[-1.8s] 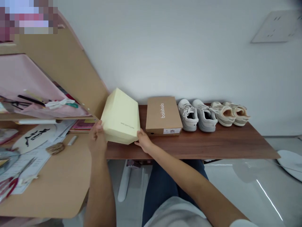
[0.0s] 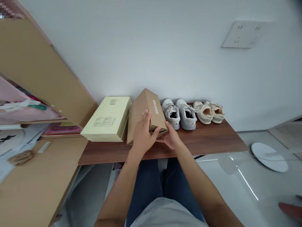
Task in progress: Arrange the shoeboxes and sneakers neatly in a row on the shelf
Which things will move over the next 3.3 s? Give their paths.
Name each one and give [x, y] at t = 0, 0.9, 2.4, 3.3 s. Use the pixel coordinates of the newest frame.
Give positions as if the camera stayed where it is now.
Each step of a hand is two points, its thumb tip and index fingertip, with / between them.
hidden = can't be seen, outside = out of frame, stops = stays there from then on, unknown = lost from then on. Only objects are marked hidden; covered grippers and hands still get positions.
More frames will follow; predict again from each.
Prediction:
white sneaker with grey sole: [186, 114] [193, 113] [194, 116] [194, 116]
cream sneaker with brown sole: [203, 112] [203, 112] [214, 112] [209, 116]
cream sneaker with brown sole: [215, 112] [215, 112] [225, 113] [223, 116]
right hand: [165, 122]/[157, 124] [202, 120]/[201, 119] [233, 118]/[231, 119] [152, 128]/[157, 118]

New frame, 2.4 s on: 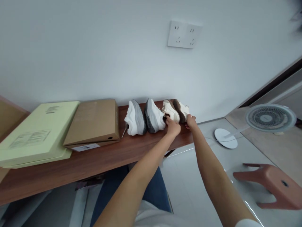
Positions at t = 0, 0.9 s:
cream sneaker with brown sole: [170, 112] [159, 118]
cream sneaker with brown sole: [182, 110] [168, 117]
left hand: [181, 126]/[170, 118] [86, 140]/[73, 134]
right hand: [189, 115]/[189, 116] [102, 138]/[111, 125]

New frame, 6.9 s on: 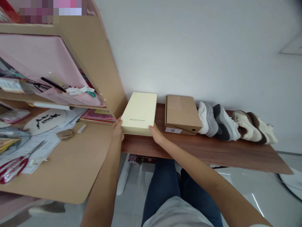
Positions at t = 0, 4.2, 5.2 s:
brown cardboard shoebox: [182, 114] [175, 114] [174, 113]
left hand: [123, 119]/[124, 116] [168, 118]/[163, 108] [202, 131]/[196, 124]
right hand: [149, 125]/[150, 119] [198, 123]/[193, 119] [229, 136]/[228, 131]

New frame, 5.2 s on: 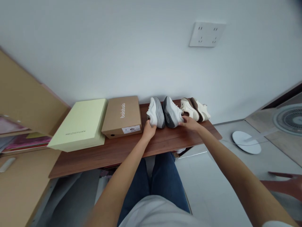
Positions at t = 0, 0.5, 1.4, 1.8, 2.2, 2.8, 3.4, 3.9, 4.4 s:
white sneaker with grey sole: [156, 113] [153, 111] [151, 110] [151, 110] [151, 114] stops
white sneaker with grey sole: [173, 112] [173, 110] [165, 110] stops
cream sneaker with brown sole: [190, 110] [190, 110] [190, 110] [190, 110] [190, 110] [187, 109] [182, 105] [181, 105] [181, 109]
cream sneaker with brown sole: [201, 110] [201, 110] [201, 110] [201, 110] [200, 109] [200, 108] [193, 106] stops
left hand: [155, 126]/[151, 120] [154, 122]/[153, 115] [156, 124]/[157, 120] [156, 123]/[157, 119] [188, 126]/[187, 117] [190, 119]/[189, 116] [188, 116]/[188, 109] [186, 114]/[187, 110] [150, 143]/[150, 134]
right hand: [178, 124]/[179, 119] [178, 120]/[177, 117] [169, 121]/[167, 118] [168, 121]/[166, 116] [200, 111]/[201, 106] [204, 119]/[203, 116] [198, 115]/[195, 111] [197, 114]/[194, 111] [189, 125]/[186, 117]

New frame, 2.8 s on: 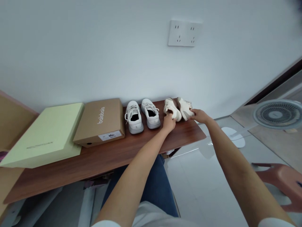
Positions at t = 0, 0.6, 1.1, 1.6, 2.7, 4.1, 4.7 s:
pale yellow shoebox: [46, 134] [46, 134] [46, 134] [46, 134] [33, 137] [48, 139] [48, 139]
cream sneaker with brown sole: [172, 110] [167, 106] [166, 107] [167, 110] stops
cream sneaker with brown sole: [185, 108] [178, 106] stops
left hand: [175, 120]/[174, 117] [173, 117]/[174, 110] [171, 116]/[173, 111] [129, 151]/[129, 140] outside [86, 135]/[74, 130] [92, 144]/[82, 130]
right hand: [189, 119]/[189, 116] [183, 115]/[181, 112] [182, 115]/[179, 112] [171, 128]/[169, 119] [59, 155]/[58, 157] [121, 128]/[127, 121] [115, 140]/[114, 140]

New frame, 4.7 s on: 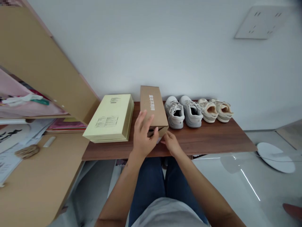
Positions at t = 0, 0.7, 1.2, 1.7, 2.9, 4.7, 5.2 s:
brown cardboard shoebox: [153, 112] [149, 117] [150, 114] stops
white sneaker with grey sole: [191, 112] [191, 112] [190, 109] [195, 113] [197, 114] stops
cream sneaker with brown sole: [207, 110] [207, 110] [207, 110] [207, 110] [220, 116] [211, 119] [211, 119]
cream sneaker with brown sole: [221, 110] [221, 110] [221, 110] [221, 110] hidden [223, 118] [223, 118]
left hand: [156, 130]/[152, 116] [157, 138]/[158, 126] [186, 120]/[182, 115] [175, 121]/[173, 119] [226, 133]/[215, 123] [83, 130]/[87, 127] [85, 127]/[95, 124]
right hand: [164, 130]/[159, 130] [172, 136]/[171, 132] [191, 117]/[195, 113] [205, 119]/[204, 120] unknown

